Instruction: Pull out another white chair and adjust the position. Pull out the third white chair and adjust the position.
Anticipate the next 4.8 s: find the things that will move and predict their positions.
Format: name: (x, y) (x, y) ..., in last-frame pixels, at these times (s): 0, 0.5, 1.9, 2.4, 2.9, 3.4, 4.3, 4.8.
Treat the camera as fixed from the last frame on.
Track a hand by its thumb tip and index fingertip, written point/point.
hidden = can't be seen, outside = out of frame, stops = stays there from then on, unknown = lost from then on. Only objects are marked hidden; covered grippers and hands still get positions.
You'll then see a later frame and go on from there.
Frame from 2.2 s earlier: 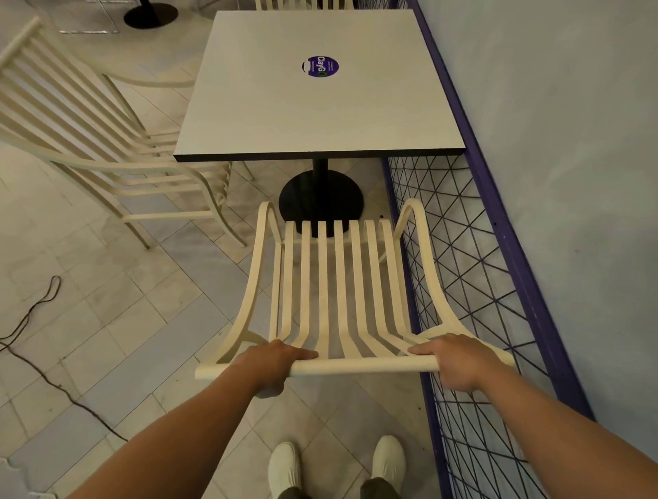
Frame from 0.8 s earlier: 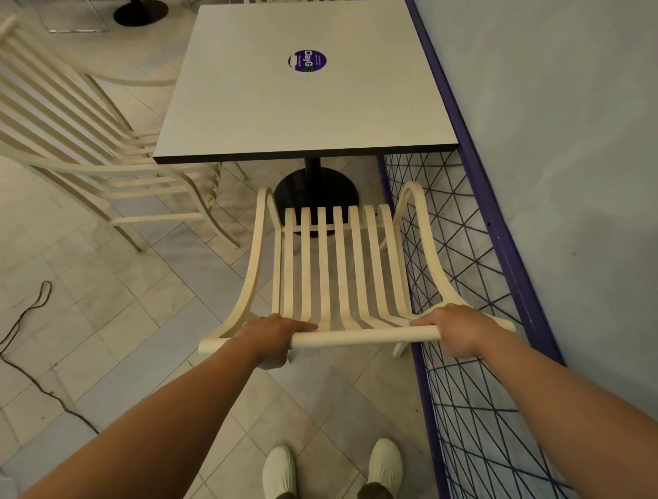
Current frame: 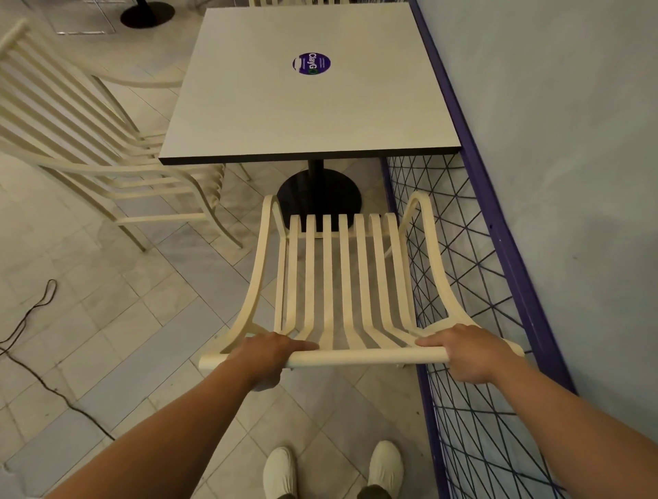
white slatted armchair: (347, 292) (348, 272) (348, 267) (348, 268) (245, 243) stops
left hand: (282, 368)/(317, 339) (284, 339)/(318, 312) (288, 332)/(319, 306) (298, 334)/(315, 303) (257, 341)/(250, 310) (105, 358)/(109, 325) outside outside
right hand: (452, 361)/(413, 336) (446, 327)/(409, 311) (448, 324)/(411, 308) (439, 335)/(415, 300) (310, 333)/(317, 287) (133, 339)/(155, 293) outside/(2, 225) outside

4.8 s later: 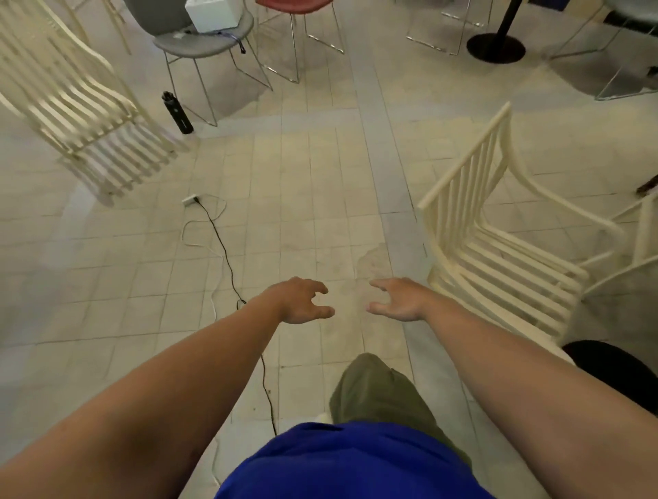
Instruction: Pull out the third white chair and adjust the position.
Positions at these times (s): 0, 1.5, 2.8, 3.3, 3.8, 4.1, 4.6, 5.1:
white slatted armchair: (504, 252) (496, 227) (504, 250) (540, 261) (563, 265) (562, 265) (579, 270) (574, 262)
left hand: (335, 309)/(326, 287) (461, 112)/(481, 122) (498, 148)/(498, 171) (536, 160)/(537, 185) (547, 166)/(554, 190) (552, 166)/(555, 192) (569, 172)/(571, 199) (561, 164)/(561, 193)
right hand: (362, 306)/(372, 280) (460, 128)/(478, 142) (454, 206)/(474, 206) (490, 222)/(501, 227) (510, 222)/(519, 229) (511, 227)/(523, 229) (524, 239)/(538, 242) (514, 235)/(531, 240)

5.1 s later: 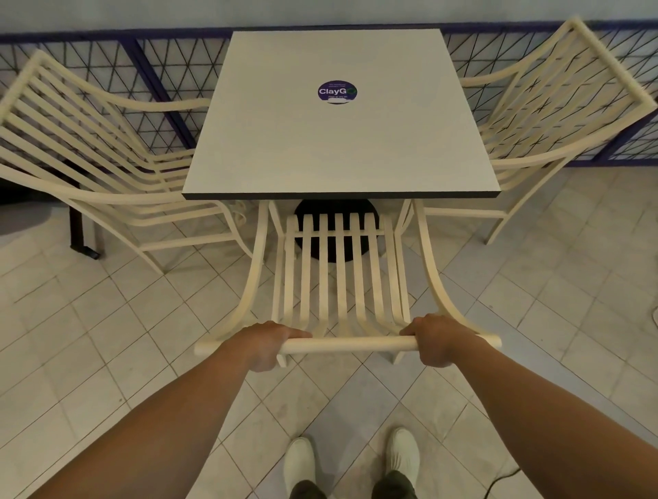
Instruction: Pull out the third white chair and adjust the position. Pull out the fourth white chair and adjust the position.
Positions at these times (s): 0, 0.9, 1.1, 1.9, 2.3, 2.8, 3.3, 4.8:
white slatted armchair: (341, 283) (341, 283) (341, 282) (342, 285) (331, 258) stops
left hand: (266, 352)/(313, 332) (272, 350)/(307, 323) (267, 348)/(304, 322) (298, 361)/(306, 323) (327, 386)/(313, 335) (316, 460)/(287, 404) outside outside
right hand: (421, 353)/(399, 332) (417, 351)/(396, 330) (417, 350)/(398, 331) (405, 353)/(398, 331) (369, 375)/(376, 336) (334, 425)/(328, 370) outside/(211, 468) outside

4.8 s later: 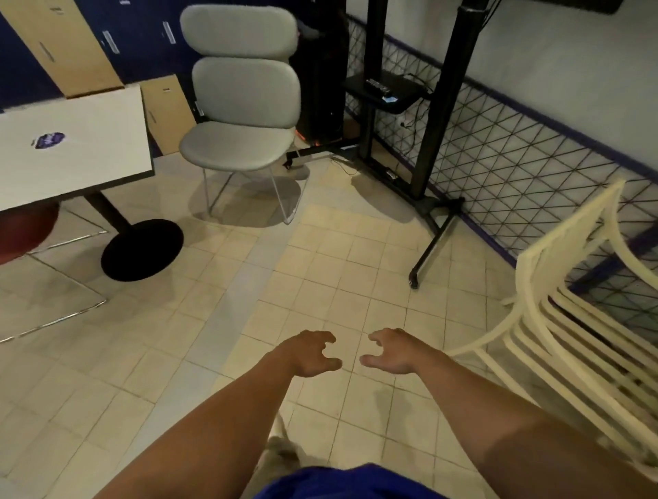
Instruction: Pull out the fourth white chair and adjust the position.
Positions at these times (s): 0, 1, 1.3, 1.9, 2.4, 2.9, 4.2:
white slatted armchair: (576, 319) (576, 319) (576, 319) (576, 319) (576, 319) (576, 319) (592, 306)
left hand: (342, 362)/(333, 338) (391, 215)/(397, 212) (422, 203)/(429, 202) (460, 180)/(469, 184) (491, 167)/(504, 174) (541, 177)/(557, 187) (585, 202)/(584, 229)
right hand: (357, 359)/(372, 334) (404, 219)/(423, 227) (429, 211)/(447, 221) (468, 189)/(485, 202) (491, 172)/(506, 192) (537, 180)/(552, 196) (532, 241)/(561, 251)

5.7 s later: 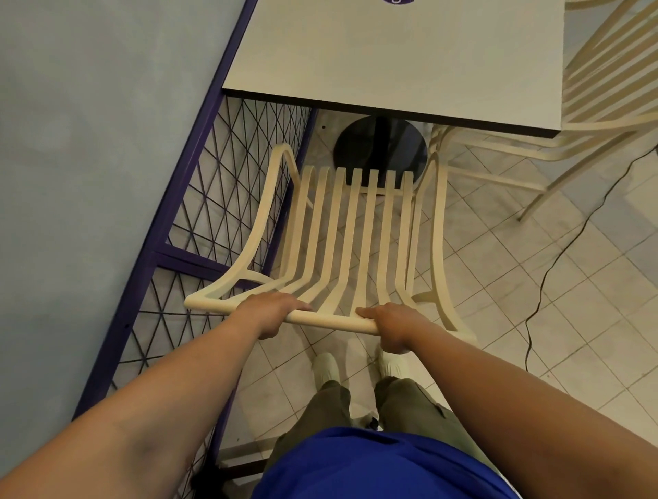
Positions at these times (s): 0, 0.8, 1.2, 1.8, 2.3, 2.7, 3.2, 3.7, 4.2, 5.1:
white slatted armchair: (344, 247) (340, 250) (332, 247) (326, 246) (327, 242) (334, 225) (334, 210) (331, 209) (330, 213) (326, 228)
left hand: (270, 323)/(316, 307) (266, 324)/(307, 303) (255, 317)/(297, 301) (233, 312)/(279, 292) (235, 305)/(283, 290) (242, 280)/(288, 267) (247, 265)/(288, 247) (239, 263)/(286, 249) (238, 266)/(284, 254) (235, 281)/(277, 271)
right hand: (383, 341)/(356, 307) (392, 344)/(358, 308) (379, 345)/(346, 308) (353, 339)/(333, 300) (356, 334)/(329, 298) (363, 307)/(335, 276) (358, 282)/(335, 256) (363, 285)/(336, 256) (362, 291)/(336, 262) (359, 314)/(332, 282)

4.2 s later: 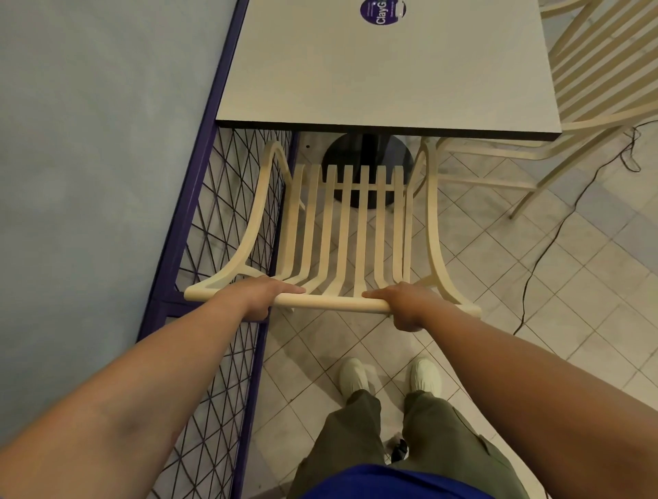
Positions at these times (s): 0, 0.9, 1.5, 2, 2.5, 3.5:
white slatted armchair: (339, 236) (339, 255) (340, 252) (342, 251) (341, 253) (353, 254)
left hand: (260, 307)/(307, 287) (259, 324)/(302, 306) (261, 318)/(306, 302) (268, 320)/(305, 299) (276, 333)/(298, 296) (323, 325)/(309, 292)
right hand: (396, 317)/(363, 289) (398, 342)/(363, 311) (402, 338)/(364, 307) (401, 333)/(367, 303) (397, 333)/(367, 305) (382, 320)/(373, 279)

